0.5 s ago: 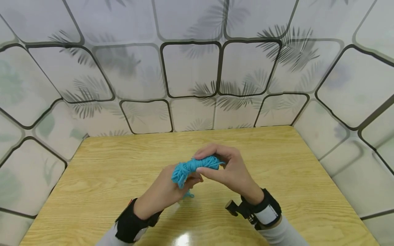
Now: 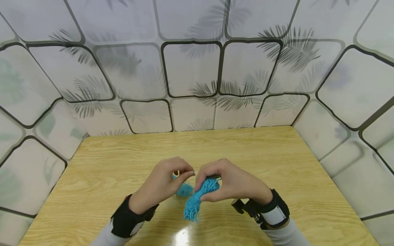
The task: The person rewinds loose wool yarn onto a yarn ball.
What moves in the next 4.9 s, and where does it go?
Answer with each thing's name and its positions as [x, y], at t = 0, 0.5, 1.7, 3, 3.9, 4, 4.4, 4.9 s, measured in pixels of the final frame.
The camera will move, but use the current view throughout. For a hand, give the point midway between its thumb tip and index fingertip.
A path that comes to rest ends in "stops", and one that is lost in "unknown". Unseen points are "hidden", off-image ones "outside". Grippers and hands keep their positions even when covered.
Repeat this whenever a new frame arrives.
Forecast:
blue yarn skein: [199, 195] [200, 168] [196, 190] [199, 155] [200, 183] [200, 180] [201, 165] [200, 155]
left hand: [194, 175] [197, 183] [192, 175] [202, 184] [192, 178] [193, 180] [196, 184] [203, 189]
right hand: [198, 194] [200, 170] [193, 188] [202, 154] [197, 183] [199, 180] [201, 165] [202, 154]

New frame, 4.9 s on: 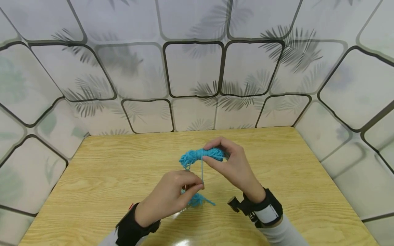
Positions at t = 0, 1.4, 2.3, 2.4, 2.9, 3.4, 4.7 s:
blue yarn skein: [201, 155] [205, 166] [198, 166] [197, 176] [200, 185] [204, 169] [198, 185]
left hand: [204, 189] [196, 181] [202, 182] [199, 181] [195, 180] [198, 185] [197, 181]
right hand: [204, 154] [202, 167] [202, 165] [201, 173] [200, 185] [202, 171] [200, 180]

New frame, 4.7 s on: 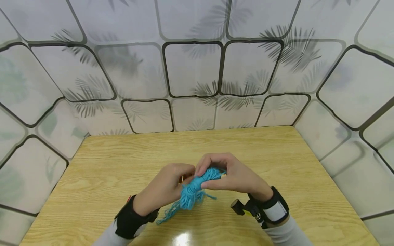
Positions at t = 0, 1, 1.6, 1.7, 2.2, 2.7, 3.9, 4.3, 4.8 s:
blue yarn skein: [198, 184] [203, 159] [199, 162] [198, 167] [198, 186] [201, 178] [201, 164] [198, 186] [202, 173]
right hand: [200, 180] [203, 160] [204, 162] [203, 167] [198, 184] [199, 177] [204, 162] [198, 183] [201, 173]

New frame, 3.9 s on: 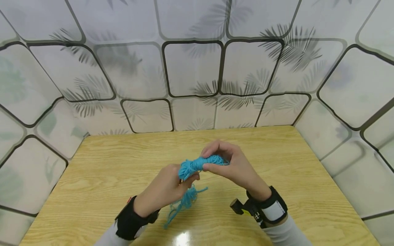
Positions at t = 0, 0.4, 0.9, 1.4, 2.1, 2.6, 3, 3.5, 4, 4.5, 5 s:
blue yarn skein: [201, 165] [198, 187] [202, 173] [205, 158] [198, 176] [198, 185] [203, 169] [204, 155] [200, 159] [197, 195] [202, 184]
left hand: [198, 178] [194, 178] [194, 181] [198, 185] [198, 182] [195, 182] [194, 183] [199, 188] [200, 187] [195, 182] [196, 185]
right hand: [204, 163] [198, 183] [201, 173] [206, 157] [201, 173] [198, 183] [201, 170] [206, 155] [205, 159] [199, 192] [200, 184]

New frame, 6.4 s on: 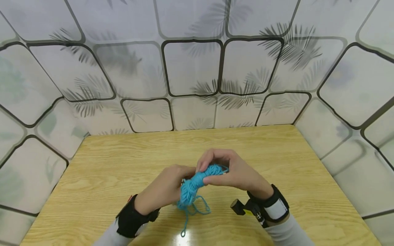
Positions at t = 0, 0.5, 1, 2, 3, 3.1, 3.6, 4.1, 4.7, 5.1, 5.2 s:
blue yarn skein: [199, 180] [203, 192] [206, 167] [200, 176] [207, 161] [206, 156] [204, 151] [200, 189] [205, 181] [208, 160] [208, 157]
left hand: [199, 182] [194, 176] [197, 184] [200, 183] [198, 182] [199, 183] [203, 186] [200, 183] [198, 183] [200, 186] [201, 186]
right hand: [203, 175] [202, 188] [203, 168] [205, 171] [205, 161] [206, 156] [207, 151] [202, 184] [203, 179] [206, 159] [207, 157]

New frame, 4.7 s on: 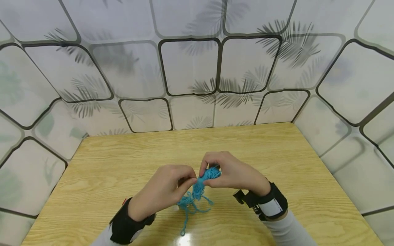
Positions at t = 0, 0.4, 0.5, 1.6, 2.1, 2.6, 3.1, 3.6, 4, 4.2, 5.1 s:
blue yarn skein: [203, 180] [206, 159] [207, 157] [201, 189] [204, 172] [206, 158] [203, 157] [202, 191] [205, 181] [207, 170] [206, 149]
right hand: [202, 179] [205, 159] [206, 156] [200, 185] [203, 172] [206, 158] [207, 156] [203, 186] [203, 179] [204, 171] [211, 150]

